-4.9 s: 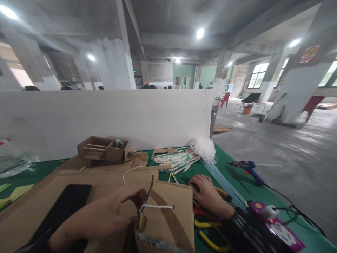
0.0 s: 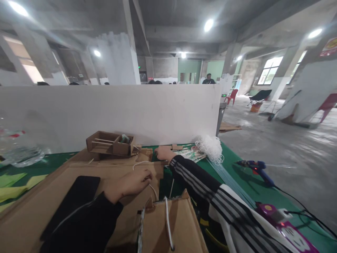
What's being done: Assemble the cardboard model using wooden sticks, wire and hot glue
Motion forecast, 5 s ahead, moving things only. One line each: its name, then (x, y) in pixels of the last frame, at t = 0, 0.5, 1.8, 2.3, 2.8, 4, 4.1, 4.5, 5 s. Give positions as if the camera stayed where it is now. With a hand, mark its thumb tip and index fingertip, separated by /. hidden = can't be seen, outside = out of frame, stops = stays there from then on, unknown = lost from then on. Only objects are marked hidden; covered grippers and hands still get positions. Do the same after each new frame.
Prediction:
L-shaped cardboard strip: (158, 148) (155, 139) (170, 161) (173, 168) (160, 156) (147, 147) (146, 145) (152, 139) (153, 149)
small cardboard square: (177, 148) hidden hidden hidden hidden (173, 147) (173, 145) (177, 135) (175, 154)

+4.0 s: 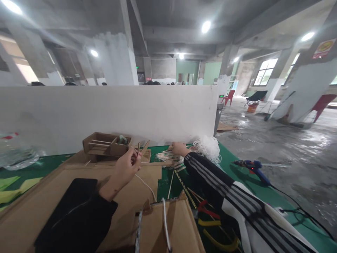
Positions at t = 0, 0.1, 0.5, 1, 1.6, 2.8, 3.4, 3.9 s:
L-shaped cardboard strip: (145, 148) (144, 146) (150, 140) (150, 150) (157, 150) (159, 150) stops
small cardboard square: (171, 148) (172, 146) (175, 136) (172, 155) (176, 159) stops
left hand: (142, 156)/(138, 160) (144, 155)/(141, 159) (160, 154)/(159, 150) (164, 157)/(163, 153) (155, 158)/(155, 154) (156, 156)/(155, 153) (158, 154)/(157, 151) (160, 153)/(160, 150)
right hand: (171, 151)/(172, 147) (171, 149)/(172, 145) (177, 142)/(176, 138) (178, 159)/(172, 152) (176, 163)/(177, 159) (176, 165)/(177, 162) stops

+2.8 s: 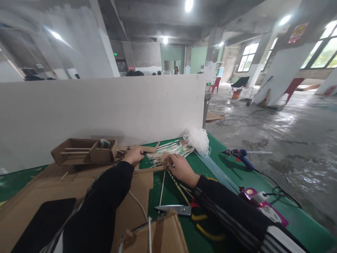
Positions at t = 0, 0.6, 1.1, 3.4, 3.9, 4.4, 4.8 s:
L-shaped cardboard strip: (148, 149) (150, 148) (150, 149) (162, 154) (163, 155) (166, 157) (167, 159)
small cardboard square: (165, 158) (165, 158) (166, 159) (152, 151) (153, 150) (155, 152) (157, 153)
left hand: (145, 156)/(144, 153) (147, 154)/(146, 151) (149, 153)/(148, 149) (157, 154)/(153, 145) (158, 154)/(155, 143) (160, 156)/(159, 146) (163, 157)/(162, 148)

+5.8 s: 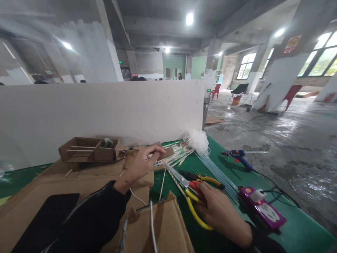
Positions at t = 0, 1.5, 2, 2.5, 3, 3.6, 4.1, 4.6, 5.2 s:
red and yellow scissors: (190, 188) (192, 204) (192, 204) (192, 204) (190, 202) (196, 173) (191, 184) (187, 189) (187, 190)
L-shaped cardboard strip: (168, 153) (165, 156) (165, 156) (165, 154) (165, 151) (156, 142) (169, 145) (172, 148) (173, 148)
small cardboard square: (157, 148) (155, 150) (155, 152) (154, 148) (154, 147) (142, 141) (155, 143) (158, 146) (158, 146)
left hand: (161, 152)/(165, 154) (158, 153)/(163, 157) (158, 153)/(162, 155) (158, 152)/(160, 143) (160, 153)/(158, 141) (152, 143)/(145, 133) (162, 150)/(157, 134) (166, 153)/(160, 137) (166, 153)/(161, 136)

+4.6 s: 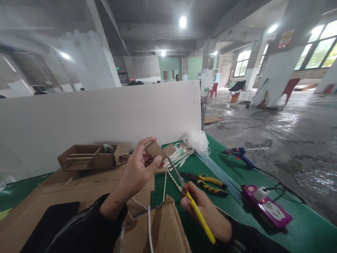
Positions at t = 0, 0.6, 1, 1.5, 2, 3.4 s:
L-shaped cardboard strip: (169, 150) (169, 151) (169, 150) (169, 150) (163, 149) (155, 181)
small cardboard square: (154, 150) (154, 149) (154, 150) (154, 149) (147, 149) (150, 166)
left hand: (163, 157)/(156, 140) (162, 156)/(157, 139) (163, 156)/(156, 140) (162, 155)/(157, 138) (158, 154)/(151, 140) (149, 171)/(156, 174)

